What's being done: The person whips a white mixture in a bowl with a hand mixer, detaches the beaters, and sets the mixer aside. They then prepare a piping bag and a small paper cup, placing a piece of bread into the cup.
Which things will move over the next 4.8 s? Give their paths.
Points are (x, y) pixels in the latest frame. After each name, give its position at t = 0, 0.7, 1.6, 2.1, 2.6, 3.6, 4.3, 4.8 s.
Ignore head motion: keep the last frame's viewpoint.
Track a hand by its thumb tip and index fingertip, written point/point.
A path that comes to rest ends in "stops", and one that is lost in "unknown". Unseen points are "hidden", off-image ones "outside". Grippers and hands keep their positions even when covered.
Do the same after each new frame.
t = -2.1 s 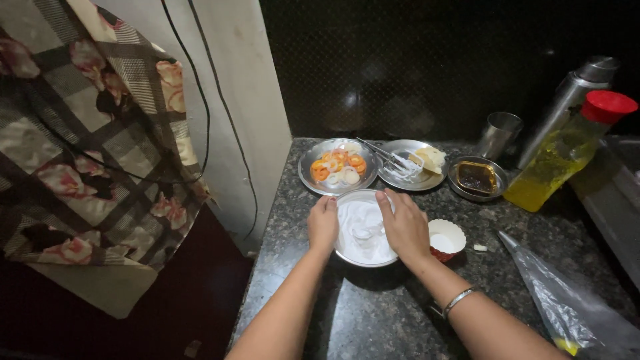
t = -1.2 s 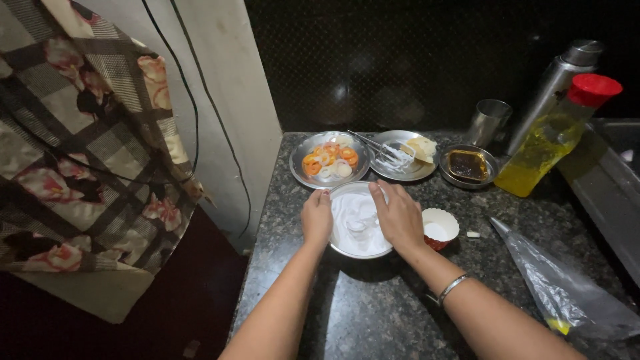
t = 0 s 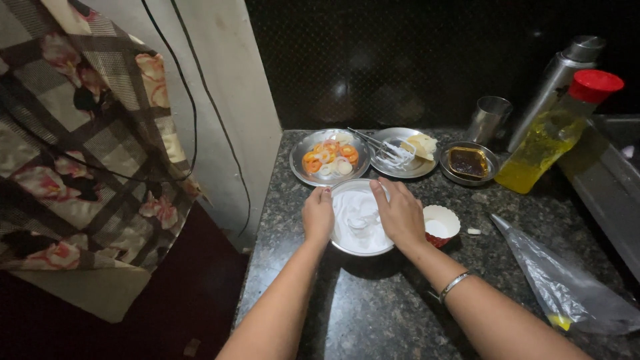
left hand: (327, 190)/(328, 189) (326, 189)/(327, 188) (326, 189)/(326, 189) (326, 190)/(326, 188) (326, 190)/(326, 189) (326, 191)/(326, 189) (326, 191)/(327, 191) (387, 199)/(390, 190)
right hand: (375, 184)/(382, 180) (375, 184)/(381, 180) (375, 185)/(381, 180) (374, 185)/(381, 180) (374, 185)/(381, 181) (374, 186)/(382, 182) (376, 193)/(385, 183) (457, 204)/(456, 196)

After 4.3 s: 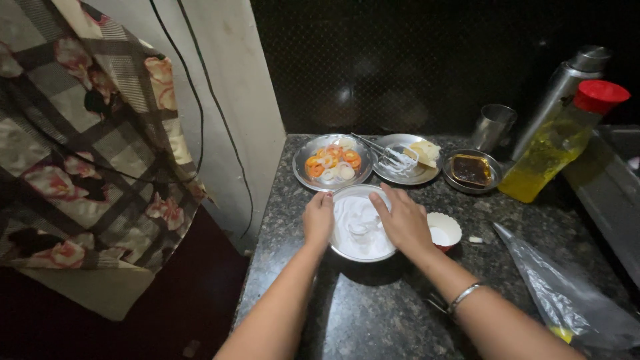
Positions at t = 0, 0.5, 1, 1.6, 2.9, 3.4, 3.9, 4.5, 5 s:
clear plastic piping bag: (556, 287) (556, 287) (556, 287) (566, 287) (524, 218) stops
small white onion piece: (475, 240) (475, 240) (475, 240) (475, 240) hidden (487, 249) (492, 233) (475, 202) (413, 151)
red and white paper cup: (443, 232) (443, 232) (443, 232) (449, 232) (428, 220) (430, 220) (430, 222) (430, 232) (429, 239)
left hand: (328, 193)/(329, 192) (386, 203)/(390, 194) (457, 268)/(476, 248) (449, 273)/(460, 256) (445, 255)/(448, 236) (446, 258)/(449, 241) (449, 262)/(451, 252) (443, 213)/(443, 202) (391, 152)/(383, 142)
right hand: (377, 195)/(386, 186) (457, 208)/(457, 201) (494, 251)/(497, 241) (536, 287)/(546, 248) (492, 251)/(486, 241) (487, 254)/(490, 241) (503, 235)/(491, 227) (488, 199)/(479, 197) (420, 152)/(418, 144)

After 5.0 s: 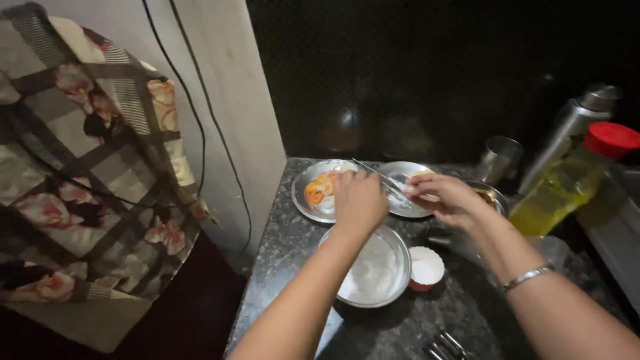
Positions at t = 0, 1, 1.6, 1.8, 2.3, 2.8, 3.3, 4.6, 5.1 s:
metal tongs: (447, 348) (447, 348) (447, 348) (447, 348) (447, 348) (447, 348) (447, 348) (447, 348) outside
left hand: (385, 191)/(377, 180) (317, 186)/(316, 184) (348, 176)/(336, 167) (368, 161)/(354, 152) (432, 171)/(433, 159) (474, 268)/(482, 252) (494, 301)/(506, 282) (499, 330)/(499, 287) (493, 315)/(491, 300)
right hand: (416, 189)/(413, 181) (348, 200)/(344, 197) (372, 174)/(367, 165) (396, 166)/(385, 154) (477, 175)/(460, 169) (510, 273)/(506, 243) (525, 335)/(520, 292) outside/(497, 343) outside

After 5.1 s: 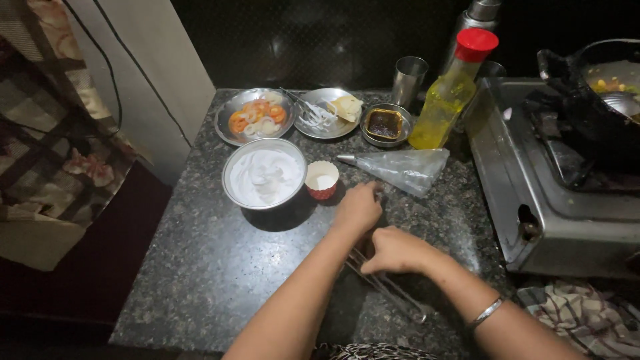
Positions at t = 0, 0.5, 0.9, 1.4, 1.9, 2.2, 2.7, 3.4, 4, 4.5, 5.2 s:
metal tongs: (380, 279) (455, 238) (444, 221) stops
steel tumbler: (407, 81) (407, 81) (407, 81) (407, 81) (407, 81) (407, 81) (407, 81) (407, 81) (412, 87) (414, 84) (425, 72)
left hand: (376, 198)/(378, 189) (379, 196)/(375, 188) (410, 140)/(405, 123) (450, 86)/(442, 49) (432, 78)/(430, 47) (423, 79)/(420, 60) (416, 83)/(415, 66) (412, 86)/(411, 81) (408, 91)/(405, 90) (408, 87)/(405, 87) (419, 55)/(424, 41)
right hand: (367, 270)/(378, 256) (434, 219)/(448, 201) (443, 120)/(461, 96) (496, 44)/(516, 18) (494, 70)/(493, 62) (484, 81)/(476, 76) (494, 92)/(492, 96) (522, 36)/(530, 39) (462, 7)/(459, 5) (449, 11)/(444, 4) (460, 53)/outside

